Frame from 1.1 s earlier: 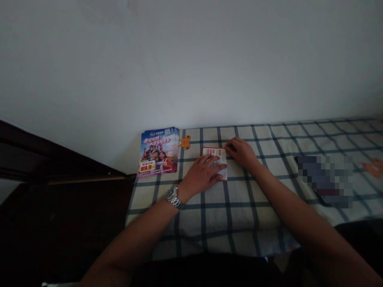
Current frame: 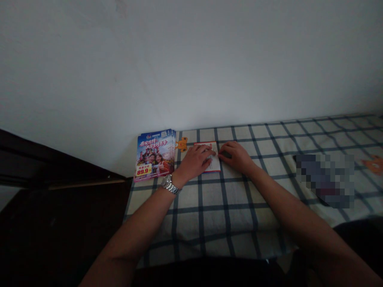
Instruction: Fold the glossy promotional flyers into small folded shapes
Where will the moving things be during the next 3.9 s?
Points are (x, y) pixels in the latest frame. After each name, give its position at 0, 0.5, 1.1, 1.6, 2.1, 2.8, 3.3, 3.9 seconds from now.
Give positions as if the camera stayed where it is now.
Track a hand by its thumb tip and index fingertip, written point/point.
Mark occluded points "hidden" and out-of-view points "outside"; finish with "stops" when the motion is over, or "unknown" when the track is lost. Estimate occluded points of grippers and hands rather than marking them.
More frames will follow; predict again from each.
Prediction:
right hand: (220, 156)/(220, 155) (219, 157)/(220, 157) (221, 166)/(221, 164) (222, 171)/(222, 166) (220, 158)/(221, 158) (222, 171)/(220, 163) stops

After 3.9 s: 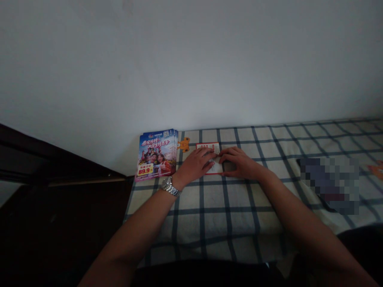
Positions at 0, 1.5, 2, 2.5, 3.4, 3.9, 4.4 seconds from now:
left hand: (214, 164)/(217, 157) (212, 164)/(212, 158) (210, 159)/(211, 152) (209, 159)/(211, 152) (210, 158)/(212, 151) stops
right hand: (223, 175)/(220, 165) (225, 161)/(222, 160) (224, 161)/(225, 162) (223, 160)/(224, 162) (222, 162)/(227, 162) (222, 159)/(222, 152) (222, 161)/(222, 154)

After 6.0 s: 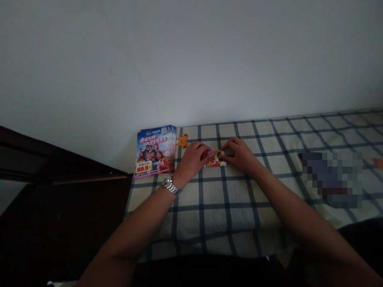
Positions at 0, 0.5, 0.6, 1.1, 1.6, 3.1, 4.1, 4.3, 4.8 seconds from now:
folded red and white flyer: (214, 159) (214, 159) (214, 159) (214, 160) (216, 165) stops

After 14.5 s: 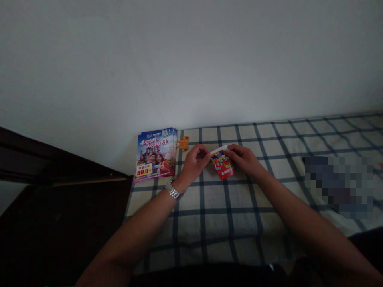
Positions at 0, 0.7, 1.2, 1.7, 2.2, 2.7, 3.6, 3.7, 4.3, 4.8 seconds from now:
folded red and white flyer: (222, 163) (226, 170) (225, 171) (224, 173) (226, 174) (225, 173) (222, 170) (222, 170) (221, 169) (220, 166)
left hand: (213, 154)/(208, 155) (218, 158)/(216, 156) (218, 159)/(215, 159) (217, 160)/(214, 160) (218, 161)/(216, 163) (217, 158)/(215, 162) (216, 157)/(215, 160) (216, 157)/(215, 160) (214, 155)/(213, 157) (213, 153)/(212, 156)
right hand: (225, 152)/(223, 155) (223, 158)/(222, 163) (221, 160)/(219, 164) (220, 161)/(220, 164) (219, 162)/(220, 166) (221, 161)/(220, 166) (221, 160)/(221, 166) (221, 160)/(221, 165) (224, 161)/(224, 167) (226, 161)/(227, 167)

